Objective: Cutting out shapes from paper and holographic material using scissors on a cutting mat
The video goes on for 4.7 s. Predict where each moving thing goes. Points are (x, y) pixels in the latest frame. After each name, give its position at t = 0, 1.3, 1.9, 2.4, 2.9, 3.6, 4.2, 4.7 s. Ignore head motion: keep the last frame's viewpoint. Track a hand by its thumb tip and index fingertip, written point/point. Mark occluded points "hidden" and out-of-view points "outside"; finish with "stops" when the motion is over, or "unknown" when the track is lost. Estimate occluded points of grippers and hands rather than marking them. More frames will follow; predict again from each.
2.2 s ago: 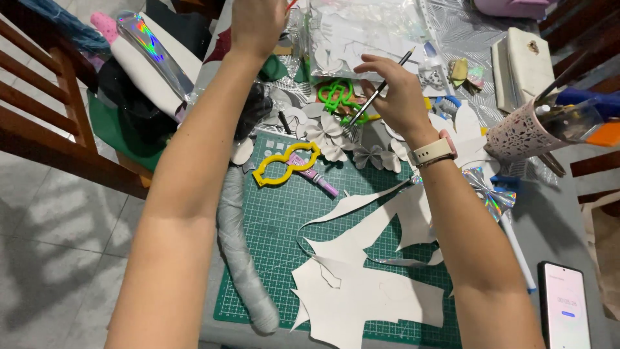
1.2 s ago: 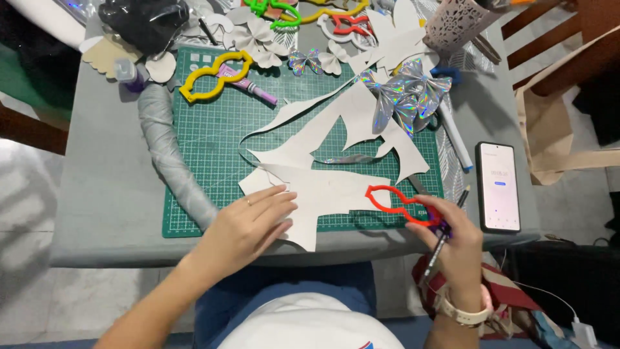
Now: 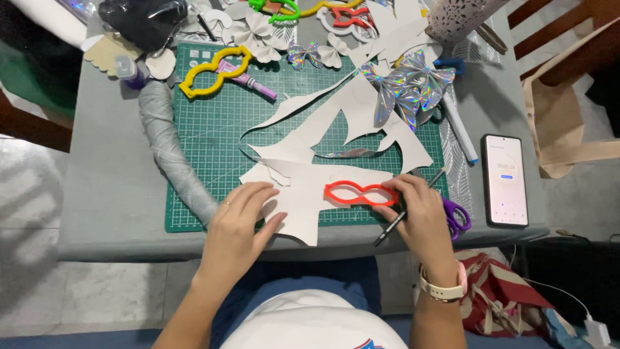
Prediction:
red bow-shaped template: (361, 194) (439, 193) (446, 191) (443, 189) (416, 142) (377, 163) (398, 155) (322, 167)
black pencil: (405, 211) (476, 228) (479, 228) (478, 224) (443, 187) (433, 182) (446, 200) (365, 170)
wide white-backed sheet offcut: (310, 192) (324, 196) (276, 21) (254, 54) stops
long white-backed scrap with cutouts: (346, 102) (346, 102) (346, 102) (346, 102) (352, 92) (350, 129) (360, 166) (341, 170)
left hand: (282, 214)/(277, 190) (316, 228)/(322, 190) (249, 18)/(242, 39) (319, 67)/(307, 67) (340, 100)/(336, 93) (331, 131)/(338, 133) (339, 161)/(346, 143) (295, 200)/(288, 164)
right hand: (374, 206)/(386, 183) (449, 211)/(465, 195) (456, 211)/(471, 191) (455, 208)/(468, 191) (424, 159)/(439, 139) (397, 170)/(390, 141) (408, 173)/(416, 146) (336, 174)/(337, 151)

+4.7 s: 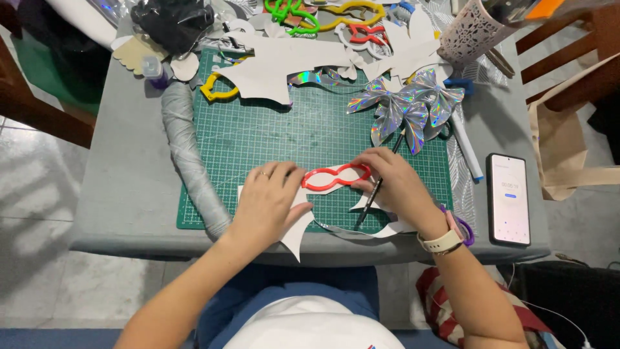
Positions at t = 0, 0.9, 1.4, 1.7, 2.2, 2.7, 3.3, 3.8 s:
red bow-shaped template: (337, 176) (343, 173) (352, 173) stops
black pencil: (379, 182) (384, 179) (401, 182) stops
long white-backed scrap with cutouts: (356, 180) (360, 174) (373, 184) stops
left hand: (309, 207)/(305, 172) (329, 196)/(317, 172) (335, 191)/(325, 171) (336, 186)/(326, 169) (335, 184)/(327, 168) (337, 182)/(327, 166) (338, 183)/(328, 167) (338, 185)/(334, 166)
right hand: (350, 184)/(353, 162) (357, 177)/(356, 156) (373, 176)/(378, 153) (377, 173)/(383, 159) stops

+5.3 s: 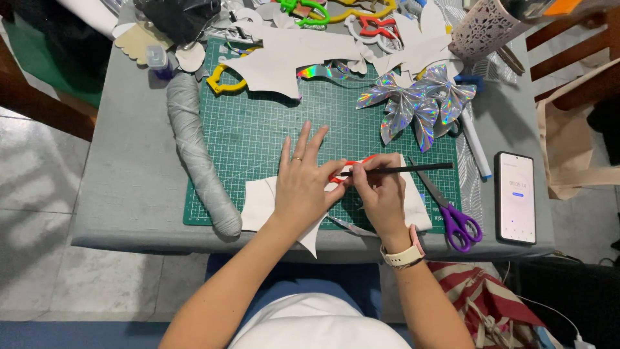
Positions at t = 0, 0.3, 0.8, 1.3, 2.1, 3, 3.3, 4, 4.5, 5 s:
black pencil: (397, 170) (395, 170) (394, 171) (395, 158) (401, 121) (423, 120) (430, 123) (401, 151) (392, 155) (405, 161)
right hand: (357, 166)/(370, 167) (353, 166)/(367, 168) (354, 166)/(368, 168) (356, 161)/(369, 162) (369, 146)/(376, 141) (392, 148)/(401, 142) (397, 144)/(407, 140) (355, 161)/(368, 158) (349, 164)/(359, 160) (366, 164)/(377, 162)

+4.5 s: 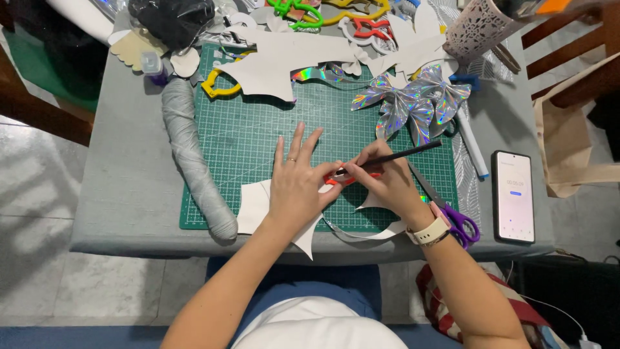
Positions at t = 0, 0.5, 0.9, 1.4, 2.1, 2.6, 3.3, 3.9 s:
red bow-shaped template: (348, 176) (354, 172) (357, 170) (358, 170) (358, 170) (358, 170) (359, 170) (366, 158)
black pencil: (389, 158) (403, 164) (414, 158) (427, 149) (426, 148) (434, 145) (389, 188) (394, 179)
long white-backed scrap with cutouts: (372, 200) (372, 200) (372, 200) (372, 200) (372, 200) (372, 200) (379, 191) (357, 180)
left hand: (341, 184)/(340, 165) (344, 182)/(340, 165) (345, 184)/(340, 166) (344, 184)/(340, 166) (345, 184)/(340, 166) (345, 184)/(341, 167) (322, 244)/(324, 195) (270, 223)/(264, 210)
right hand: (346, 168)/(357, 164) (364, 168)/(375, 165) (375, 161)/(385, 161) (386, 154)/(398, 153) (387, 153)/(399, 152) (398, 152)/(408, 152) (376, 178)/(371, 156) (377, 174)/(383, 152)

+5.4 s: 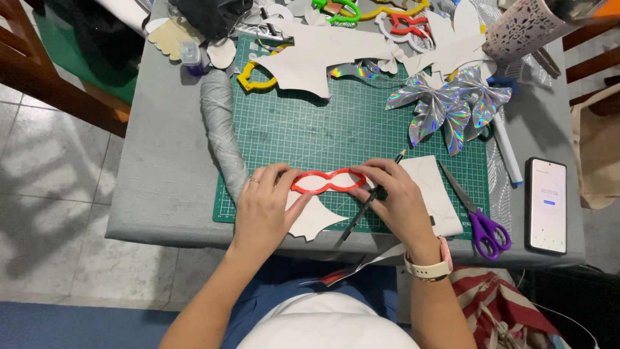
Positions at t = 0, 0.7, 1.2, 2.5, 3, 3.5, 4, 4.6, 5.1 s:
red bow-shaped template: (328, 181) (328, 181) (329, 182) (327, 183) (316, 185) (312, 187) (325, 189) (327, 186) (329, 185)
black pencil: (371, 197) (372, 195) (373, 198) (415, 205) (368, 182) (356, 186) (358, 173) (369, 142) (376, 146)
right hand: (352, 190)/(352, 168) (351, 189)/(350, 168) (353, 190)/(353, 169) (391, 175)/(370, 166) (321, 181)/(336, 182) (310, 183)/(326, 183) (316, 178)/(331, 178) (332, 168)/(342, 166) (339, 165)/(350, 165)

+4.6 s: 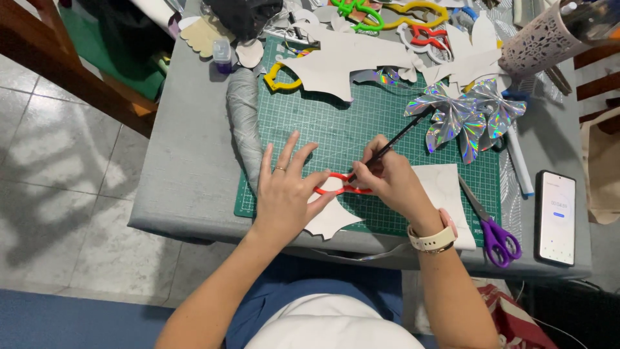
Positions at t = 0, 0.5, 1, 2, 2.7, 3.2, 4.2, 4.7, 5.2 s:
red bow-shaped template: (346, 184) (348, 184) (347, 182) (344, 183) (340, 182) (346, 182) (349, 184) (360, 116) (372, 131)
black pencil: (389, 143) (396, 148) (407, 149) (392, 175) (386, 185) (400, 187) (451, 189) (585, 294) (533, 314)
left hand: (335, 193)/(326, 176) (335, 192)/(328, 176) (336, 192)/(327, 175) (332, 190)/(328, 175) (330, 189)/(326, 174) (335, 191)/(327, 175) (338, 196)/(330, 174) (345, 125)/(334, 110) (357, 138)/(352, 119)
right hand: (352, 167)/(362, 165) (359, 165)/(369, 165) (369, 172)/(382, 170) (344, 179)/(357, 176) (340, 177)/(348, 179) (357, 178)/(366, 181) (404, 176)/(416, 180) (560, 255)/(576, 268) (543, 267)/(533, 247)

